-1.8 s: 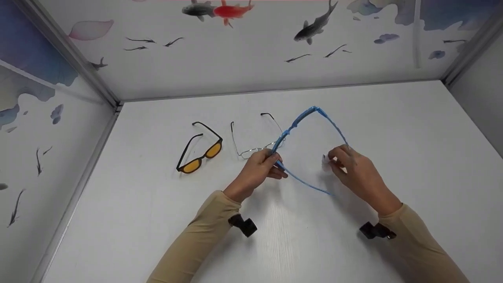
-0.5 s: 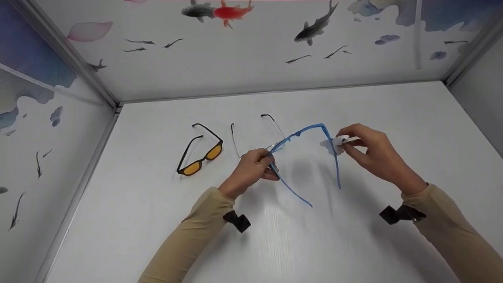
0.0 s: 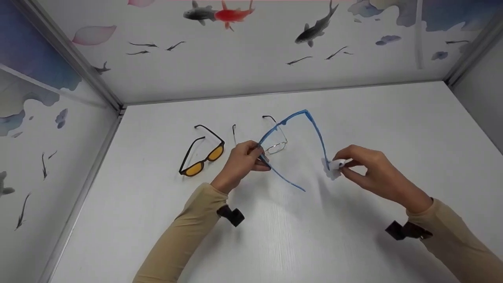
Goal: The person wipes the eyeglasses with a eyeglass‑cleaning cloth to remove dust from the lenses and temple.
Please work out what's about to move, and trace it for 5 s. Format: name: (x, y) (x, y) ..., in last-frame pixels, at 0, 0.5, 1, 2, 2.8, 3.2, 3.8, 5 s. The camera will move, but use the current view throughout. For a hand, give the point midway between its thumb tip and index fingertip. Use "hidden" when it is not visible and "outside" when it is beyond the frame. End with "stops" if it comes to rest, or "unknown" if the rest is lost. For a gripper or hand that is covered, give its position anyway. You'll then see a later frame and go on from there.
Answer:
blue-framed sunglasses: (283, 123) (292, 135) (296, 140) (286, 130) (293, 137) (300, 139) (300, 144) (301, 147)
white eyeglass-cleaning cloth: (332, 167) (332, 158) (330, 147) (317, 174) (320, 150) (323, 143) (325, 167) (303, 203)
left hand: (268, 153) (273, 163) (275, 165) (268, 157) (275, 163) (280, 164) stops
right hand: (339, 167) (338, 155) (336, 145) (324, 174) (331, 150) (337, 142) (339, 174) (314, 203)

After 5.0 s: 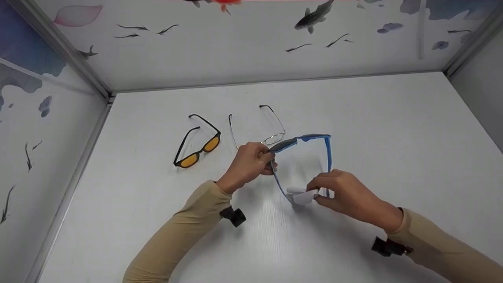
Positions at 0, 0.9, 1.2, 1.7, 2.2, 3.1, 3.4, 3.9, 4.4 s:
blue-framed sunglasses: (300, 138) (308, 138) (306, 137) (302, 132) (292, 125) (302, 139) (308, 144) (296, 138) (294, 135)
white eyeglass-cleaning cloth: (302, 196) (287, 165) (288, 172) (300, 200) (304, 211) (278, 179) (277, 180) (292, 206) (316, 208)
right hand: (313, 196) (290, 162) (292, 169) (306, 198) (313, 213) (287, 181) (284, 176) (300, 210) (332, 213)

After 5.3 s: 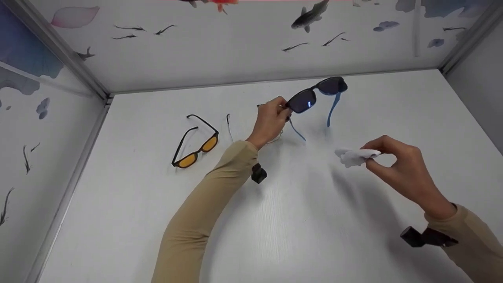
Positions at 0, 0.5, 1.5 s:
blue-framed sunglasses: (315, 89) (335, 118) (326, 141)
white eyeglass-cleaning cloth: (354, 156) (353, 162) (349, 174)
left hand: (294, 112) (309, 120) (305, 135)
right hand: (368, 155) (367, 161) (361, 169)

